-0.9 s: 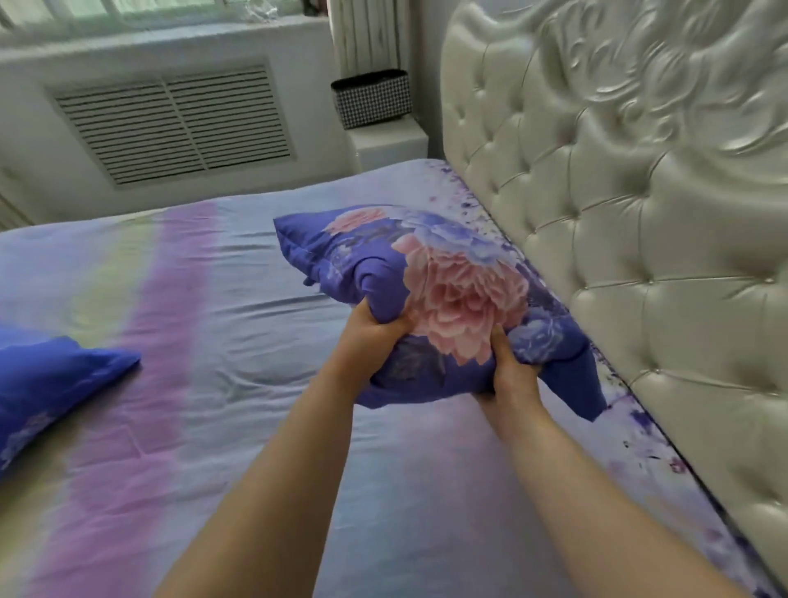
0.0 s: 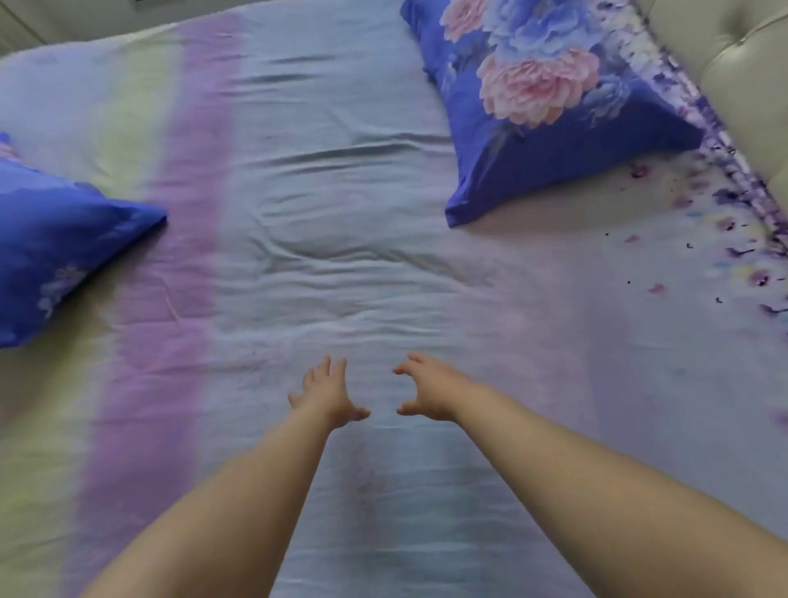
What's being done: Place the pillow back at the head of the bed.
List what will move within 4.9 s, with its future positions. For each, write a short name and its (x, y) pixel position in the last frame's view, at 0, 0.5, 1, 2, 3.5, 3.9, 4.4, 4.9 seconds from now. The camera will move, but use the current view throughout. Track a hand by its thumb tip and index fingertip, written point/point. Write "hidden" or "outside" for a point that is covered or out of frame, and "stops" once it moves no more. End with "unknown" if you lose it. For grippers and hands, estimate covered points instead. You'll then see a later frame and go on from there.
blue pillow with pale blue flowers: (55, 240) (55, 240) (55, 240) (55, 240) (55, 240) (74, 263) (99, 342) (187, 442)
pastel striped bed sheet: (369, 296) (291, 350) (301, 346) (321, 449) (251, 375) stops
left hand: (369, 406)/(339, 353) (322, 436)/(328, 433) (350, 541)/(338, 485) outside (4, 348)/(29, 363) (28, 373)/(49, 376) (76, 535)/(105, 536) outside
right hand: (398, 406)/(398, 362) (401, 437)/(394, 433) (384, 533)/(387, 471) outside (120, 483)/(131, 413) (127, 478)/(135, 410) (57, 419)/(110, 437) outside

